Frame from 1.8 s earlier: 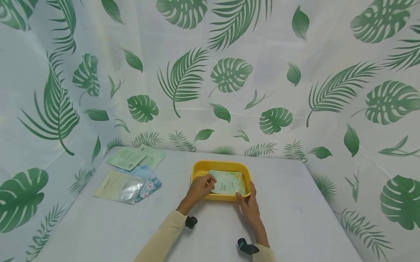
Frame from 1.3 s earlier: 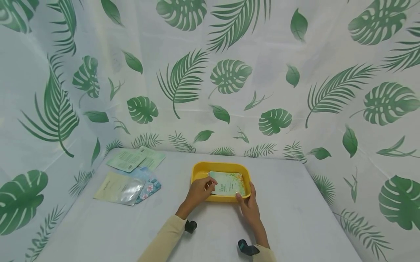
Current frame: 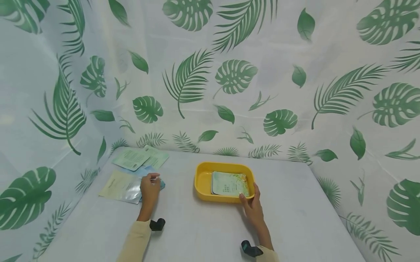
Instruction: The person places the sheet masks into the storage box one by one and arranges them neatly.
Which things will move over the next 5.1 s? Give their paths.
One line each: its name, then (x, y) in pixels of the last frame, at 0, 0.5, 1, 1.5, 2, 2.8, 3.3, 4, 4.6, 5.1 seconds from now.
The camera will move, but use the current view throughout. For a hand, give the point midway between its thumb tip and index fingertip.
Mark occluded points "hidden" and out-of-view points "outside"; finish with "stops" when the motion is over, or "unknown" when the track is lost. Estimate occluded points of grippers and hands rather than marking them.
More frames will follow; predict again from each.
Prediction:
cream and silver sheet mask packet: (123, 188) (123, 188) (128, 187) (130, 188) stops
left hand: (166, 177) (125, 188) (123, 189) (122, 191) (122, 193) (117, 193) (117, 195) (120, 195) stops

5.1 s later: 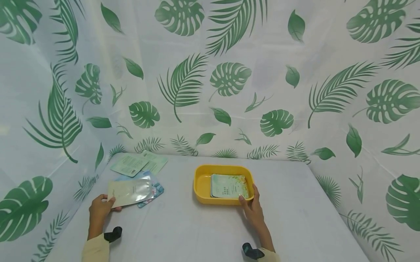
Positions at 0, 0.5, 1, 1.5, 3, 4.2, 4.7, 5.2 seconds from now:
cream and silver sheet mask packet: (130, 192) (133, 189) (150, 184) (172, 178) (215, 184) (225, 185) stops
left hand: (120, 198) (123, 195) (141, 189) (163, 181) (209, 180) (217, 184) stops

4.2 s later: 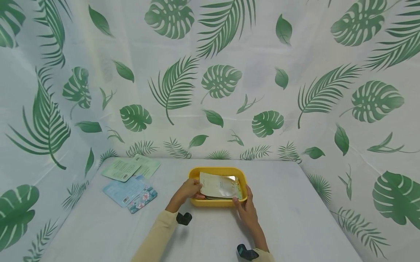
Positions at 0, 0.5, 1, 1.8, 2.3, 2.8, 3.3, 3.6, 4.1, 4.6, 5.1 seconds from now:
left hand: (211, 186) (210, 184) (213, 184) (213, 184) (214, 185) (214, 185) (213, 184) (212, 183) (211, 183) (208, 182) (193, 178)

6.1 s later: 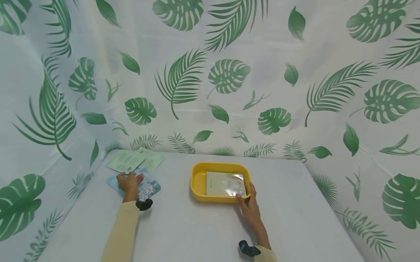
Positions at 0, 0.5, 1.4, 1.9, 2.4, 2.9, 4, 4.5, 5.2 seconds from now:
light green sheet mask packet: (125, 162) (125, 162) (124, 167) (135, 169) (131, 169) (129, 169) (164, 170) (182, 164) (204, 181)
left hand: (136, 171) (137, 171) (130, 176) (130, 178) (125, 173) (125, 177) (157, 171) (172, 167) (197, 172)

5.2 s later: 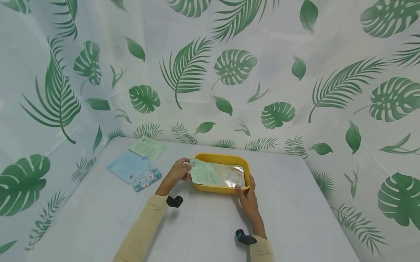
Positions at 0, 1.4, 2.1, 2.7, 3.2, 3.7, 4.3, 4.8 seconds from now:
light green sheet mask packet: (206, 172) (216, 172) (222, 175) (224, 175) stops
left hand: (199, 163) (212, 166) (217, 168) (217, 169) (216, 170) (219, 172) stops

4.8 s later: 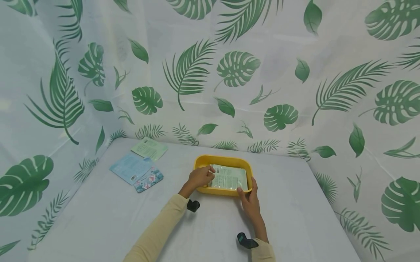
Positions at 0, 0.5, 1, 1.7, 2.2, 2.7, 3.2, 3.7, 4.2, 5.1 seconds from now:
left hand: (222, 175) (221, 172) (207, 161) (164, 157) (159, 157) (154, 154) (150, 153) (146, 154) stops

